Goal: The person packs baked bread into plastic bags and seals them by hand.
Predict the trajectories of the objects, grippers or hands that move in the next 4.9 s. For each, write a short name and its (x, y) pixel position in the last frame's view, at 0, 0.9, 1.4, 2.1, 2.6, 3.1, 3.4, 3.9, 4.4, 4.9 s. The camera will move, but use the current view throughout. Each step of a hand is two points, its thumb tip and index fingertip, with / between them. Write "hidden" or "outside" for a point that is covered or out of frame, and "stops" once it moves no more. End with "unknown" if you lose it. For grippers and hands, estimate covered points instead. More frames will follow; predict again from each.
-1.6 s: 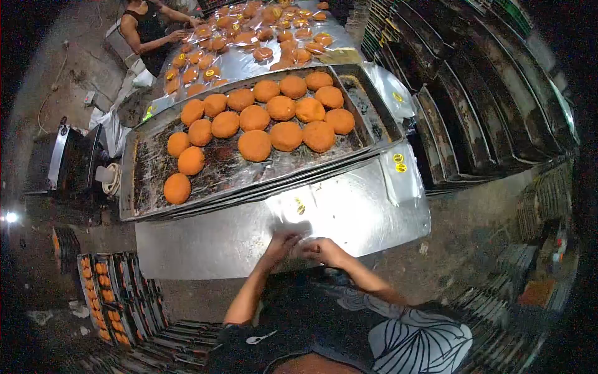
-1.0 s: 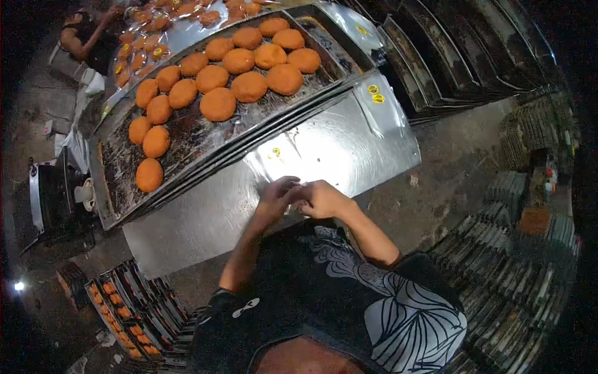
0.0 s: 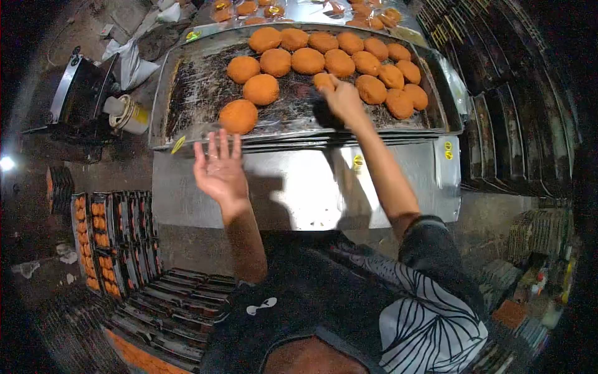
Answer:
round golden bun: (324, 84) (434, 40) hidden hidden hidden hidden hidden hidden hidden hidden
round golden bun: (408, 72) (408, 72) (408, 72) (408, 72) (378, 71) (355, 167) (384, 140) hidden hidden hidden
round golden bun: (399, 103) (399, 103) (399, 103) (398, 103) (340, 113) stops
clear bag with yellow label: (201, 150) (433, 41) hidden hidden hidden hidden hidden hidden hidden hidden
clear bag with yellow label: hidden (364, 183) (370, 176) (284, 130) (269, 144) (303, 141) (376, 142) hidden hidden hidden
clear bag with yellow label: hidden hidden hidden hidden hidden hidden hidden (381, 175) (402, 149) (216, 148)
left hand: (203, 150)/(204, 136) (362, 208)/(357, 204) (379, 204)/(378, 198) (302, 133)/(289, 119) (286, 154)/(274, 132) (330, 156)/(335, 134) (388, 195)/(386, 192) (391, 192)/(388, 187) (405, 195)/(408, 187) (222, 154)/(210, 140)
right hand: (324, 94)/(332, 81) (420, 102)/(426, 84) (384, 207)/(384, 198) (400, 88)/(410, 91) (380, 76)/(386, 67) (368, 186)/(382, 160) (413, 143)/(413, 137) (386, 204)/(386, 191) (423, 167)/(406, 154) (338, 120)/(356, 104)

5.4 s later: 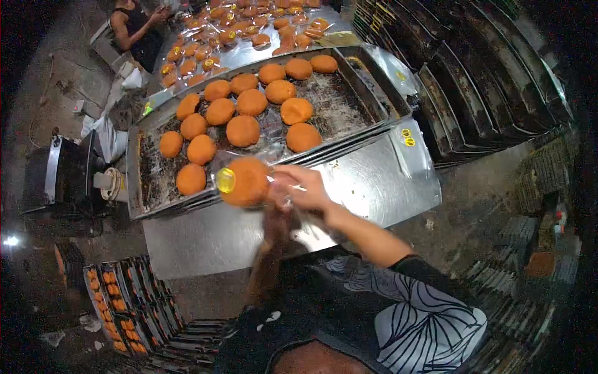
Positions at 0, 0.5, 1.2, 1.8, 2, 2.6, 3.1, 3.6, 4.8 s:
round golden bun: (304, 138) (304, 138) (304, 138) (263, 189) (253, 180) hidden hidden hidden hidden
clear bag with yellow label: hidden (314, 199) (254, 181) (226, 178) (252, 179) hidden hidden hidden hidden
clear bag with yellow label: hidden hidden hidden hidden hidden (318, 202) (296, 181) (150, 203) hidden
left hand: (284, 202)/(291, 196) (326, 210)/(325, 205) (254, 190)/(252, 176) (239, 189)/(229, 166) (269, 189)/(283, 176) (322, 211)/(324, 207) (333, 201)/(333, 197) (148, 211)/(150, 197) (319, 211)/(322, 209)
right hand: (277, 170)/(276, 155) (331, 224)/(330, 223) (289, 175)/(283, 166) (267, 203)/(280, 147) (288, 194)/(305, 152) (331, 220)/(326, 213) (329, 179)/(316, 175) (230, 145)/(234, 124) (339, 232)/(333, 221)

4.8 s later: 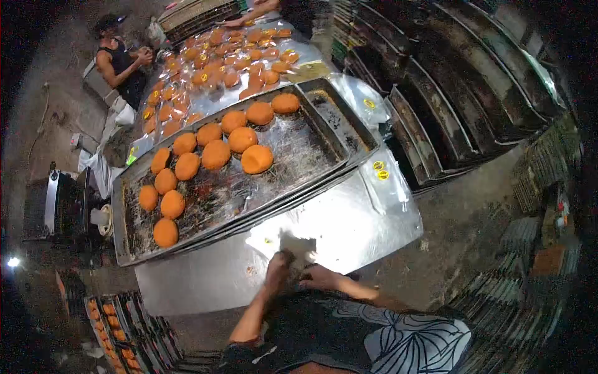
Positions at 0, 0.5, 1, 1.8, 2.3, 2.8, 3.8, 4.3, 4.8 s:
dented golden bun: (257, 159) (257, 159) (257, 159) (225, 224) hidden hidden hidden hidden hidden
round golden bun: (285, 103) (285, 103) (285, 103) (285, 103) (285, 103) (285, 103) (215, 223) (213, 236) hidden
clear bag with yellow label: (282, 251) (275, 250) (198, 223) (214, 229) hidden hidden hidden hidden hidden
clear bag with yellow label: hidden hidden hidden hidden (276, 252) (271, 233) (171, 227) (210, 235) hidden
left hand: (286, 258)/(290, 256) (299, 266)/(298, 266) (196, 233)/(198, 221) (227, 258)/(245, 251) (280, 256)/(281, 250) (303, 245)/(303, 240) (175, 234)/(167, 218) (222, 250)/(231, 235) (281, 266)/(284, 263)
right hand: (300, 282)/(296, 270) (303, 261)/(307, 261) (225, 232)/(218, 217) (243, 240)/(244, 219) (288, 273)/(282, 268) (298, 212)/(288, 216) (220, 232)/(208, 210) (236, 249)/(246, 218) (286, 273)/(282, 266)

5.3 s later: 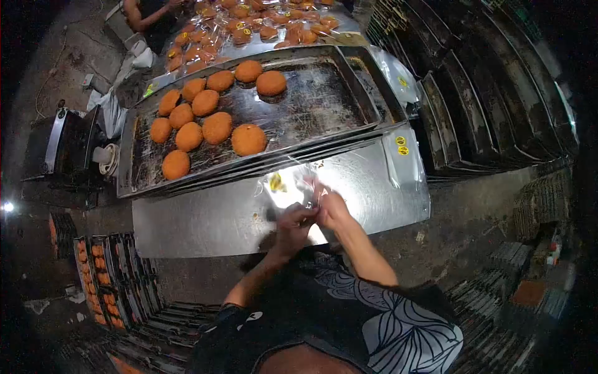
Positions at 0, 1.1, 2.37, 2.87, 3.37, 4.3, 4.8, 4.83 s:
round golden bun: (249, 139) (228, 175) hidden hidden hidden hidden hidden hidden
round golden bun: (217, 128) (217, 128) (217, 128) (166, 164) (224, 163) hidden hidden hidden
clear bag with yellow label: (292, 188) (220, 177) hidden hidden hidden hidden hidden hidden
clear bag with yellow label: hidden hidden (177, 179) (140, 176) (215, 150) hidden hidden hidden
clear bag with yellow label: hidden hidden hidden hidden hidden (312, 202) (217, 166) (194, 174)
left hand: (311, 216)/(313, 209) (230, 194)/(238, 181) (175, 186)/(186, 174) (147, 185)/(145, 170) (223, 187)/(238, 168) (319, 224)/(320, 222) (212, 193)/(218, 184) (196, 194)/(201, 182)
right hand: (313, 185)/(301, 181) (237, 197)/(251, 162) (195, 188)/(186, 189) (173, 190)/(156, 172) (230, 186)/(241, 151) (320, 235)/(316, 224) (221, 188)/(210, 168) (206, 204)/(194, 181)

